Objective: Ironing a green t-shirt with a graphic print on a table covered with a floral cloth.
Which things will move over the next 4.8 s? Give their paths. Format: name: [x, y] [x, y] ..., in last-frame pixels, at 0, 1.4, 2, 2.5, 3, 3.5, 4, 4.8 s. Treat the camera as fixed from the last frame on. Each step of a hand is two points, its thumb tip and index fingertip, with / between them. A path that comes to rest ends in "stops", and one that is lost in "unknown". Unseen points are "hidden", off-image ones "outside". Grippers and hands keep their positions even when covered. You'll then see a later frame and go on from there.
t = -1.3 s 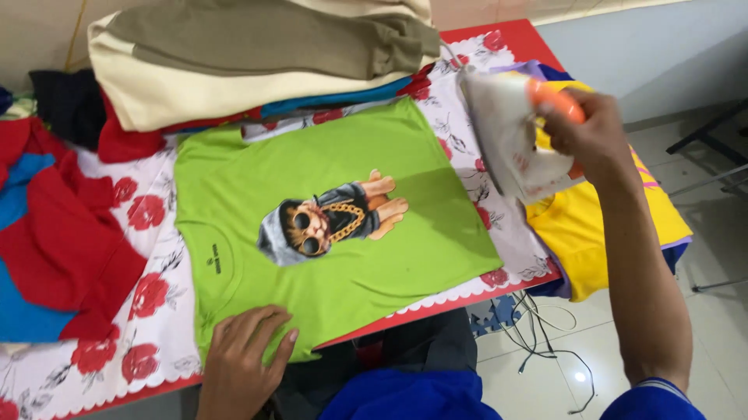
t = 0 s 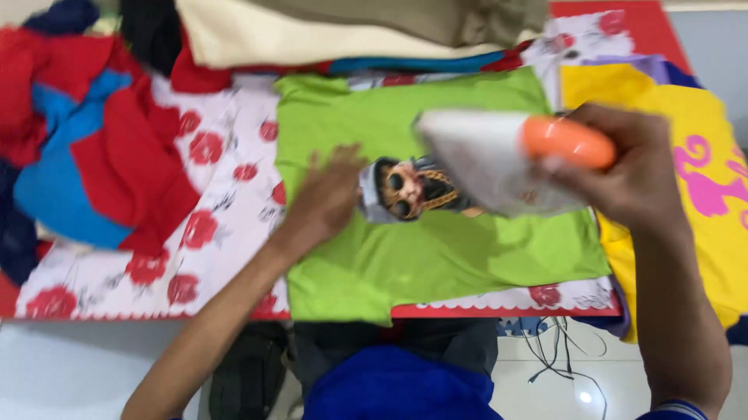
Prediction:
white iron with orange handle: [514, 157] [422, 249] [512, 235] [524, 238] [534, 268] [684, 37] [554, 69] [391, 146]
green t-shirt with cat print: [427, 192] [410, 202] [421, 198] [422, 194] [417, 196] [430, 194] [435, 241] [442, 259]
left hand: [368, 183]/[368, 164] [300, 334]/[293, 354] [295, 334]/[290, 352] [290, 335]/[286, 349] [283, 342]/[283, 350] [492, 180]/[498, 158] [521, 298]/[545, 249] [410, 271]/[402, 274]
right hand: [538, 162]/[552, 149] [399, 259]/[412, 236] [493, 223]/[500, 199] [507, 243]/[514, 216] [530, 278]/[528, 251] outside/[735, 8] [554, 28]/[574, 55] [364, 151]/[389, 131]

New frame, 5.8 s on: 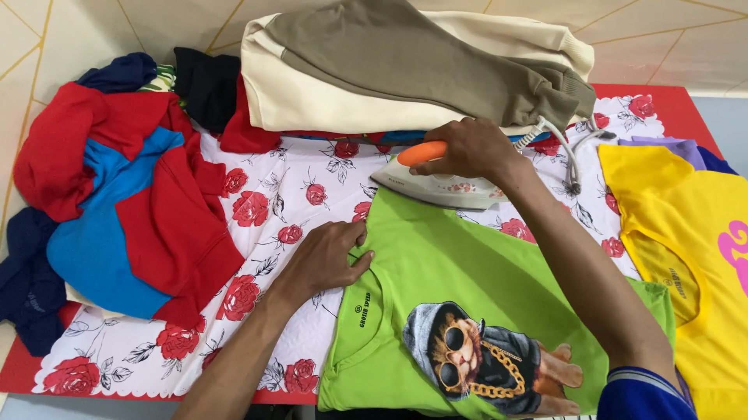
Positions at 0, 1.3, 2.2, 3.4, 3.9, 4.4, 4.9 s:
white iron with orange handle: [438, 177] [393, 195] [421, 170] [455, 196] [443, 193] [655, 107] [732, 49]
left hand: [372, 257]/[358, 251] [368, 257]/[361, 256] [367, 260]/[359, 256] [364, 262]/[355, 257] [361, 263]/[342, 258] stops
right hand: [412, 176]/[426, 156] [370, 199]/[373, 173] [396, 166]/[414, 148] [430, 196]/[440, 170] [417, 197]/[429, 171] [676, 78]/[672, 105] outside

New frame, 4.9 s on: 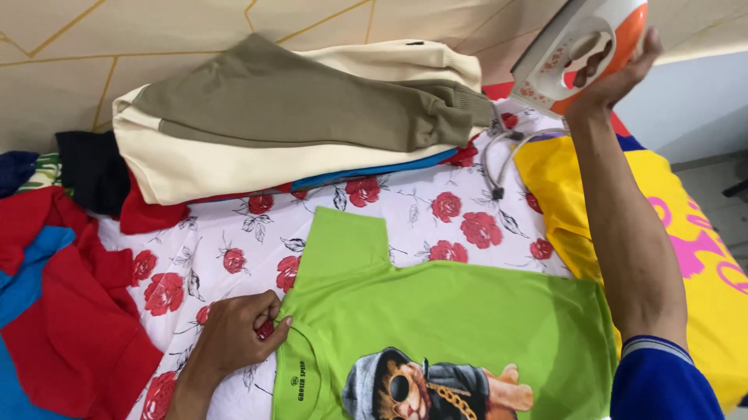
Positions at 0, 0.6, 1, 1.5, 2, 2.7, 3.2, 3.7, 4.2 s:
white iron with orange handle: [581, 52] [546, 68] [551, 74] stops
green t-shirt with cat print: [438, 356] [438, 356] [438, 356] [438, 356] [432, 363] [375, 208] [372, 214] stops
left hand: [288, 322]/[272, 325] [287, 319]/[271, 322] [282, 296]/[276, 308] [306, 268]/[288, 248] [302, 223]/[304, 221] [200, 116]/[171, 90] [357, 394]/[362, 326] [321, 418]/[332, 364] outside/[299, 404]
right hand: [654, 34]/[609, 15] [604, 66]/[563, 69] [610, 76]/[592, 76] [484, 301]/[488, 262] [524, 302]/[535, 294] [428, 87]/[443, 57] [468, 307]/[445, 255] [493, 334]/[463, 285] [535, 234]/[530, 243]

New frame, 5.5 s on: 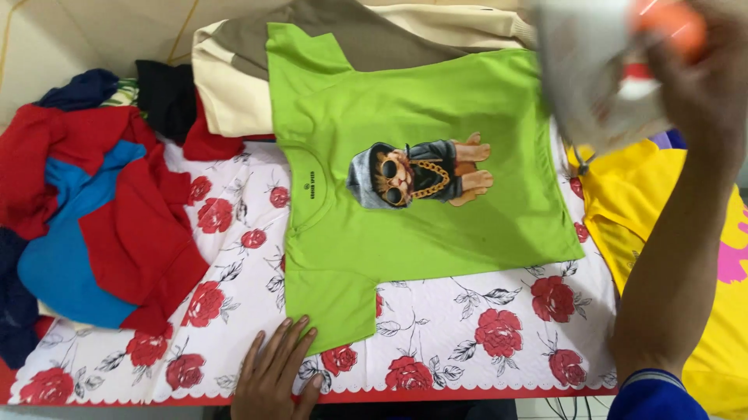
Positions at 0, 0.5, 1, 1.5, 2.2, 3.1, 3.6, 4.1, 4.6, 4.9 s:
white iron with orange handle: [614, 64] [441, 221] [510, 210] [391, 216] [389, 233] [518, 242] [485, 247] [452, 244] [443, 223] [448, 261]
right hand: [649, 36]/[665, 10] [423, 222]/[440, 204] [496, 208]/[506, 190] [363, 211]/[388, 197] [364, 235]/[381, 219] [509, 245]/[512, 221] [465, 247]/[475, 223] [428, 238]/[436, 218] [415, 216]/[438, 203] [428, 260]/[431, 239]

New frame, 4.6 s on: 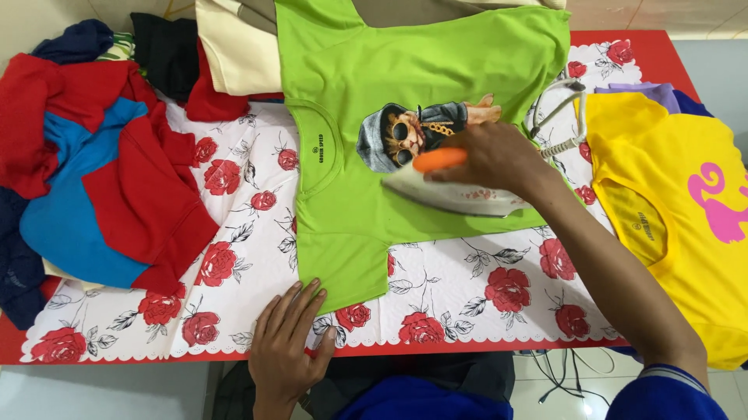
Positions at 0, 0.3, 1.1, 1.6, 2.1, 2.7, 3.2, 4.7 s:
white iron with orange handle: [453, 184] [458, 221] [374, 212] [366, 208] [500, 161] [500, 202] [372, 238] [378, 273]
left hand: [332, 327]/[325, 293] [331, 326]/[324, 293] [327, 328]/[320, 296] [327, 327]/[319, 297] [324, 327]/[318, 296] [326, 326]/[319, 298] [311, 337]/[314, 316] [282, 362]/[292, 333]
right hand: [426, 176]/[447, 165] [439, 220]/[441, 201] [345, 217]/[374, 199] [337, 214]/[356, 187] [479, 161]/[494, 136] [477, 194]/[500, 179] [334, 239]/[360, 215] [356, 321]/[354, 286]

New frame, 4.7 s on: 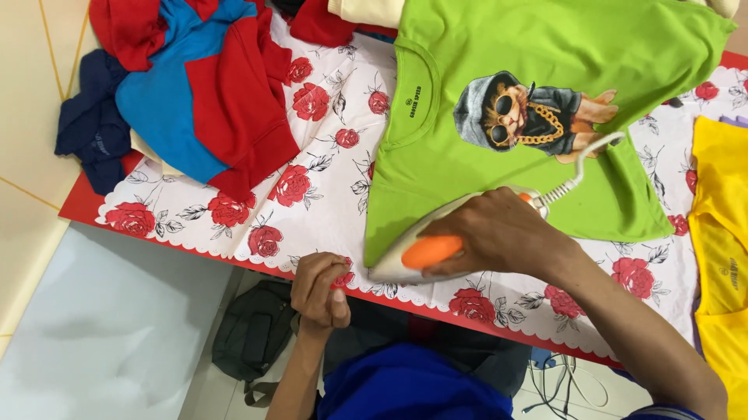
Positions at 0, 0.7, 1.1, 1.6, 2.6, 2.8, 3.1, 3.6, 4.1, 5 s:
white iron with orange handle: [442, 239] [425, 163] [437, 164] [518, 198] [501, 172] [541, 175] [593, 170] [593, 170] [593, 170] [620, 191]
left hand: [340, 292]/[350, 269] [373, 276]/[379, 261] [371, 273]/[379, 259] [372, 271]/[376, 254] [366, 267]/[374, 256] [364, 269]/[369, 255] [362, 268]/[370, 254] [352, 265]/[363, 254] [350, 267]/[362, 254] [366, 265]/[372, 254]
right hand: [424, 275]/[424, 242] [401, 159]/[418, 136] [414, 160]/[429, 141] [494, 189]/[505, 170] [484, 164]/[513, 157] [528, 168]/[544, 155] [731, 95]/[720, 88] [658, 189]/[656, 168] outside [608, 184]/[617, 163]

